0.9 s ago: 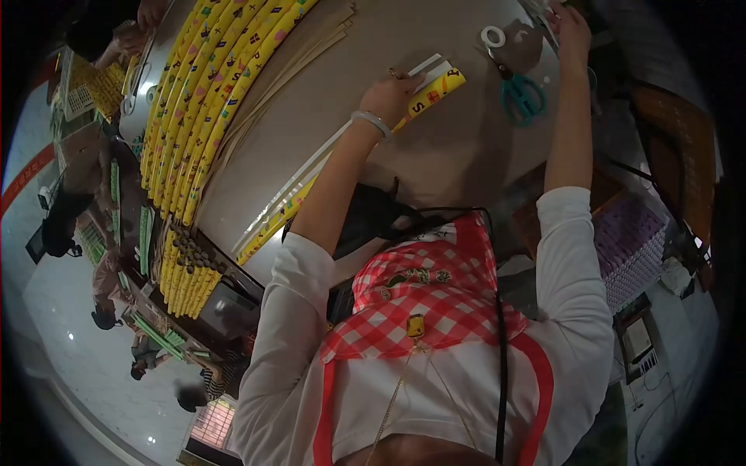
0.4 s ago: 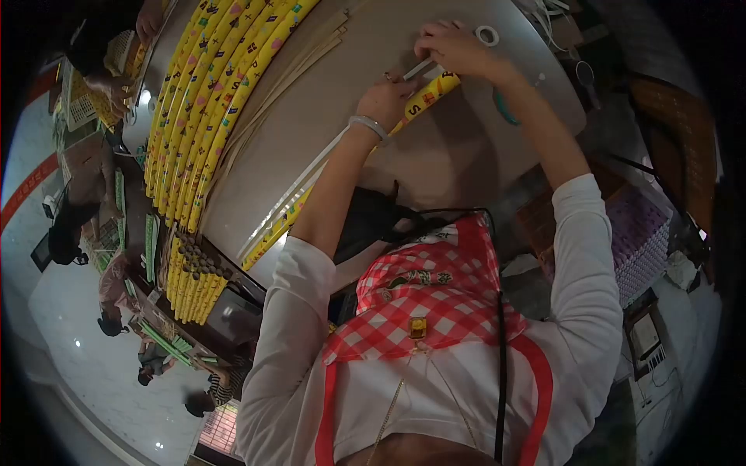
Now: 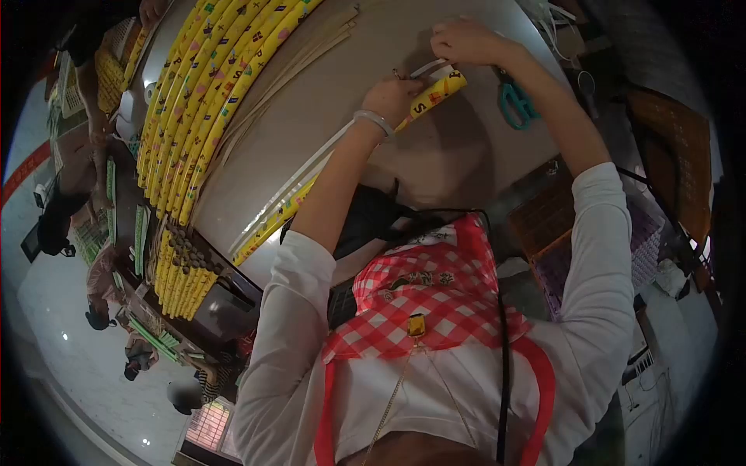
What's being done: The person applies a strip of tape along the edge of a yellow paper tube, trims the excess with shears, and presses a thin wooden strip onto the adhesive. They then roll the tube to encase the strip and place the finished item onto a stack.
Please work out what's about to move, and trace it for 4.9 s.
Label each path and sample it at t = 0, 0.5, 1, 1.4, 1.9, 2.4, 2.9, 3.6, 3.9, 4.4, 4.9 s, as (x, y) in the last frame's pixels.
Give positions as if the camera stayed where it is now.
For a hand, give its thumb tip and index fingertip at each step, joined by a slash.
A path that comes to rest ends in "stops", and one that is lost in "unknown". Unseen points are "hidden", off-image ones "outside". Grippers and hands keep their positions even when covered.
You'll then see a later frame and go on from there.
yellow patterned paper tube: (323, 174) (323, 170) (325, 168) (328, 165) (338, 164) (315, 181) (301, 191) (301, 189) (301, 189) (299, 199) (309, 189)
left hand: (413, 92)/(426, 85) (416, 89)/(428, 82) (412, 90)/(421, 86) (414, 96)/(422, 85) (422, 93)/(423, 81) (416, 102)/(416, 91) (260, 245)/(250, 235) (250, 244)/(245, 238) (250, 248)/(246, 242) stops
right hand: (445, 50)/(453, 54) (442, 61)/(451, 54) (441, 62)/(443, 60) (439, 49)/(441, 44) (455, 31)/(452, 30) (447, 96)/(431, 74) (444, 98)/(428, 81) (429, 100)/(421, 86) (428, 106)/(418, 87) (423, 108)/(419, 95) (388, 142)/(368, 132)

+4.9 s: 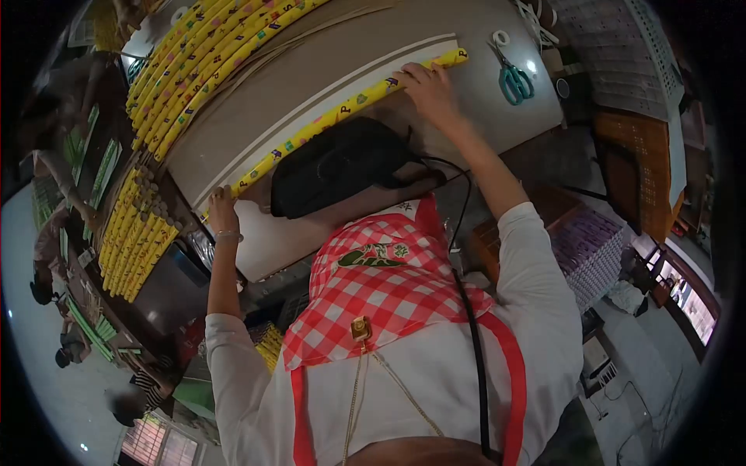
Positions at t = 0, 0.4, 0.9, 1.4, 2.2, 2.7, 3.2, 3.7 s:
yellow patterned paper tube: (321, 123) (317, 130) (302, 136) (300, 133) (278, 109) (291, 102) (304, 99) (303, 102)
left hand: (231, 199)/(228, 189) (229, 203)/(227, 191) (236, 199)/(227, 187) (235, 193)/(225, 181) (220, 145)/(194, 133) (221, 147)/(197, 135) (221, 149)/(197, 135) (287, 132)/(280, 137)
right hand: (410, 89)/(397, 75) (415, 91)/(406, 79) (415, 87)/(404, 73) (409, 78)/(398, 66) (299, 99)/(286, 84) (366, 76)/(358, 51) (454, 23)/(472, 17) (462, 28)/(495, 14)

